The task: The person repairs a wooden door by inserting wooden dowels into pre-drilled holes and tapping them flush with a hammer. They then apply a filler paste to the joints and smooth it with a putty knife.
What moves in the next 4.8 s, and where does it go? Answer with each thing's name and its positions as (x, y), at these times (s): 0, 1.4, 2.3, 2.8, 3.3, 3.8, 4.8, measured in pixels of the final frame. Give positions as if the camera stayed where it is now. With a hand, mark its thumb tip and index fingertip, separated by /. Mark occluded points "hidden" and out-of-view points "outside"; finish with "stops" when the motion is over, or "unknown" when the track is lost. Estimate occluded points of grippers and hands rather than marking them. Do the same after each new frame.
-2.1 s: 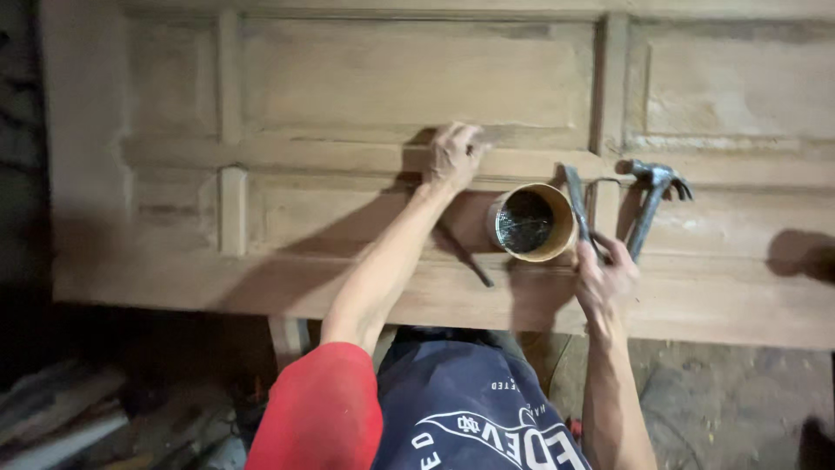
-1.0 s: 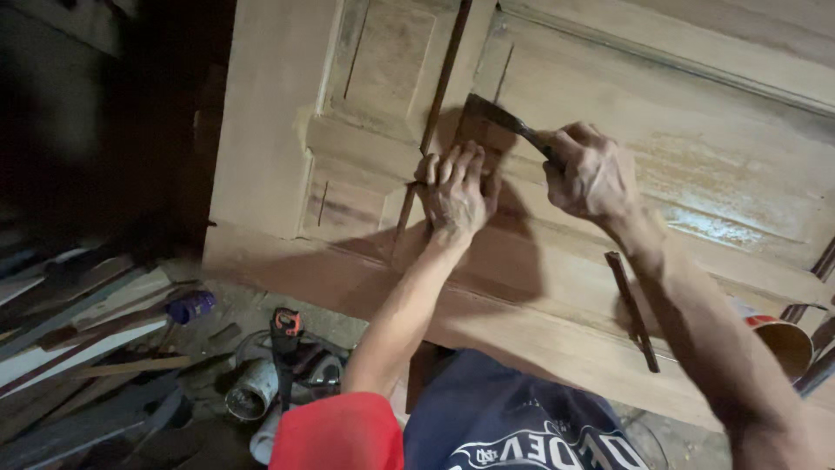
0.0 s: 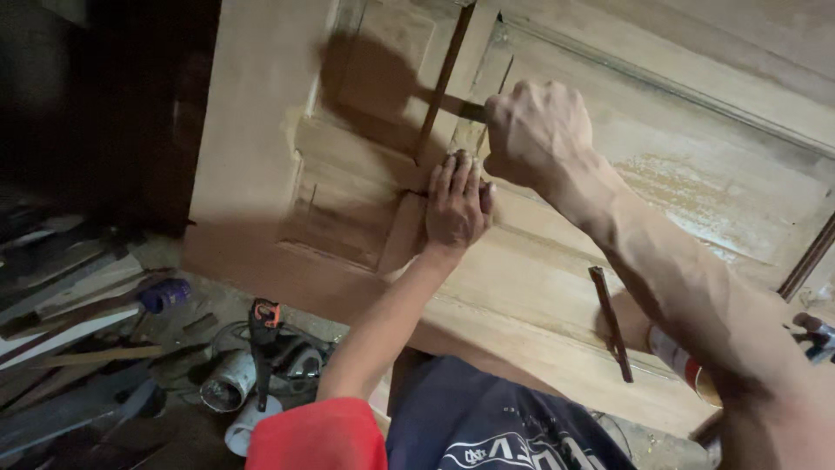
metal chisel: (485, 115) hidden (628, 296) (596, 276) (596, 276) (596, 276) (610, 282)
thin dark wooden strip: (612, 324) (612, 324) (612, 324) (612, 324) (612, 324) (612, 324) (599, 307)
left hand: (490, 183)/(475, 159) (477, 183)/(468, 173) (549, 188)/(541, 176) (584, 191)/(563, 183) (595, 179)/(573, 179) (603, 168)/(585, 161) (601, 321)/(604, 289)
right hand: (498, 129)/(504, 122) (471, 83)/(475, 83) (615, 324)/(634, 318) outside (759, 241)/(769, 248) (751, 233)/(757, 241) (615, 357)/(627, 354)

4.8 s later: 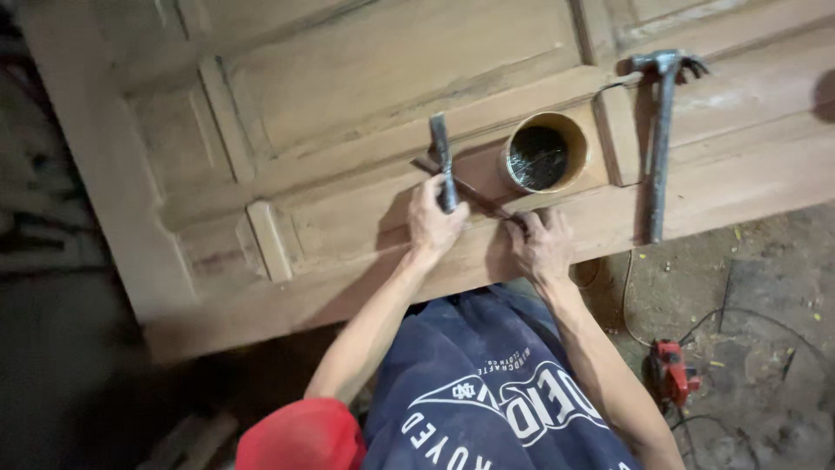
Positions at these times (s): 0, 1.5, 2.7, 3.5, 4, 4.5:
metal chisel: (445, 170) (444, 102) stops
claw hammer: (661, 137) (681, 108) (720, 112) (739, 74) (722, 49) (751, 13)
thin dark wooden strip: (472, 195) (641, 36) (645, 5) (642, 7) (637, 14) (634, 21)
left hand: (461, 204)/(442, 178) (630, 100)/(614, 92) (670, 70)/(663, 56) (673, 65)/(652, 58) (658, 79)/(646, 74) (646, 83)/(640, 74)
right hand: (511, 225)/(518, 215) (654, 141)/(676, 131) (679, 157)/(706, 151) (693, 147)/(719, 138) (677, 147)/(702, 131) (684, 152)/(706, 135)

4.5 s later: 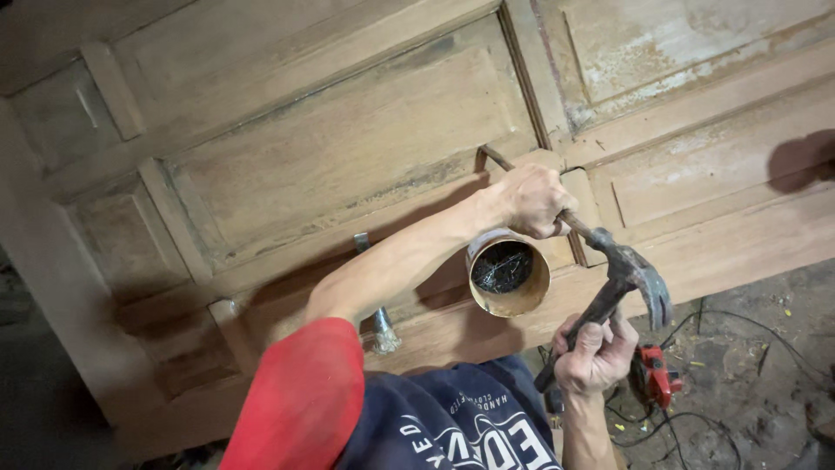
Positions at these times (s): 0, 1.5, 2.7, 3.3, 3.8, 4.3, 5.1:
claw hammer: (601, 305) (472, 315) (410, 353) stops
thin dark wooden strip: (536, 191) (380, 239) (264, 235) (230, 259) (236, 206) (244, 213) (265, 235)
left hand: (563, 225)/(555, 217) (403, 234)/(390, 238) (261, 233)/(262, 220) (193, 250)/(234, 255) (235, 240)/(239, 238) (252, 232)/(251, 227) (264, 217)/(264, 220)
right hand: (591, 331)/(613, 305) (490, 334)/(495, 308) (291, 284)/(301, 274) (251, 259)/(245, 244) (260, 234)/(265, 224) (275, 247)/(265, 232) (287, 277)/(284, 267)

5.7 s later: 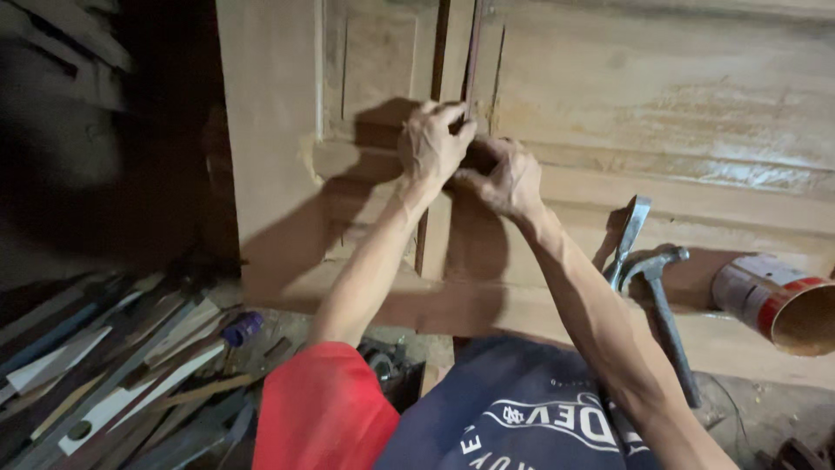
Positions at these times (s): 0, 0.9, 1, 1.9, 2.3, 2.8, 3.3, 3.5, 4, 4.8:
metal chisel: (624, 251) (624, 251) (624, 251) (619, 268) (613, 271) (591, 280) stops
claw hammer: (667, 324) (667, 324) (667, 324) (667, 324) (667, 324) (643, 316) (664, 282) (644, 199) (527, 58) (550, 121)
thin dark wooden strip: (471, 72) (462, 94) (463, 97) (463, 85) (470, 89) (470, 95) (468, 80) (463, 70) (457, 50) (453, 60)
left hand: (472, 123)/(464, 105) (468, 117)/(461, 109) (470, 117)/(460, 107) (470, 125)/(458, 113) (475, 122)/(465, 113) (470, 114)/(461, 98) (462, 121)/(462, 111) (462, 124)/(454, 110) (460, 56)/(454, 40) (465, 39)/(455, 30)
right hand: (462, 170)/(469, 142) (554, 228)/(556, 205) (605, 255)/(614, 246) (603, 261)/(622, 248) (615, 264)/(629, 256) (630, 316)/(660, 304) (666, 266)/(671, 259) (636, 171)/(653, 143) (523, 26)/outside (542, 84)/(559, 46)

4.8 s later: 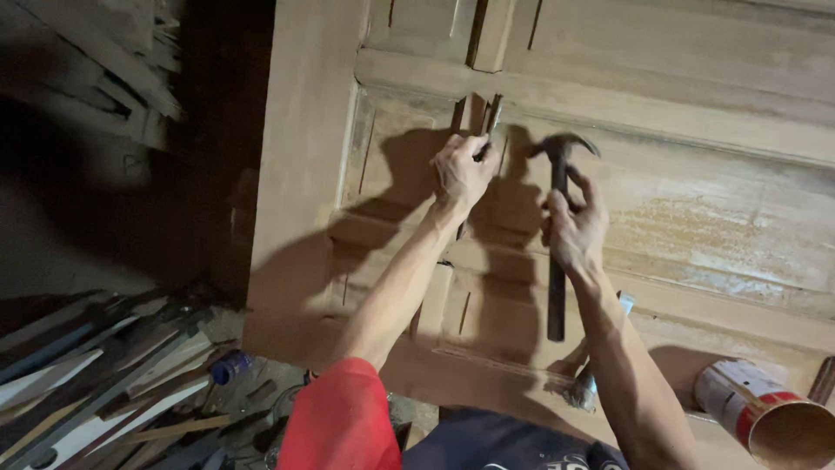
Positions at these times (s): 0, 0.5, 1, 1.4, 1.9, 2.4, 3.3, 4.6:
metal chisel: (594, 366) (594, 366) (594, 366) (576, 356) (592, 379) outside (489, 445) (484, 449)
claw hammer: (558, 222) (550, 262) (550, 262) (550, 262) (550, 262) (550, 262) (550, 262) (657, 399)
thin dark wooden strip: (480, 159) (467, 237) (466, 330) (469, 346) (454, 354) (449, 377) (433, 353) (433, 353)
left hand: (492, 145)/(485, 137) (449, 226)/(442, 222) (492, 342)/(491, 324) (493, 348)/(490, 337) (487, 363)/(488, 356) (530, 419)/(520, 386) (486, 343)/(472, 343) (491, 345)/(481, 349)
right hand: (554, 191)/(570, 164) (532, 312)/(543, 288) (504, 346)/(498, 327) (557, 343)/(581, 325) (584, 355)/(586, 329) outside/(612, 455) (651, 411)/(660, 399) (636, 407)/(641, 378)

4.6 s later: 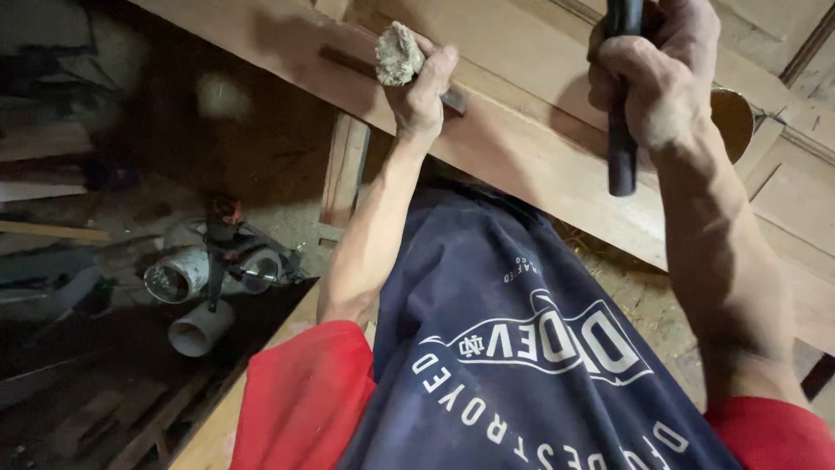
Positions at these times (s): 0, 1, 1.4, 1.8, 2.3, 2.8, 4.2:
metal chisel: (411, 72) (424, 63) (434, 71) (425, 71) (421, 72) (416, 67) (429, 76)
claw hammer: (624, 59) (530, 55) (521, 55) (561, 54) (535, 68) (522, 21) (490, 93)
left hand: (445, 55)/(434, 63) (460, 46)/(446, 75) (465, 55)/(454, 71) (462, 54)/(445, 85) (453, 57)/(446, 80) (448, 49)/(438, 68) (463, 50)/(452, 67)
right hand: (601, 32)/(612, 22) (521, 73)/(499, 7) (520, 85)/(504, 16) (559, 78)/outside (541, 103)/(523, 33) (494, 63)/outside (501, 127)/(479, 81)

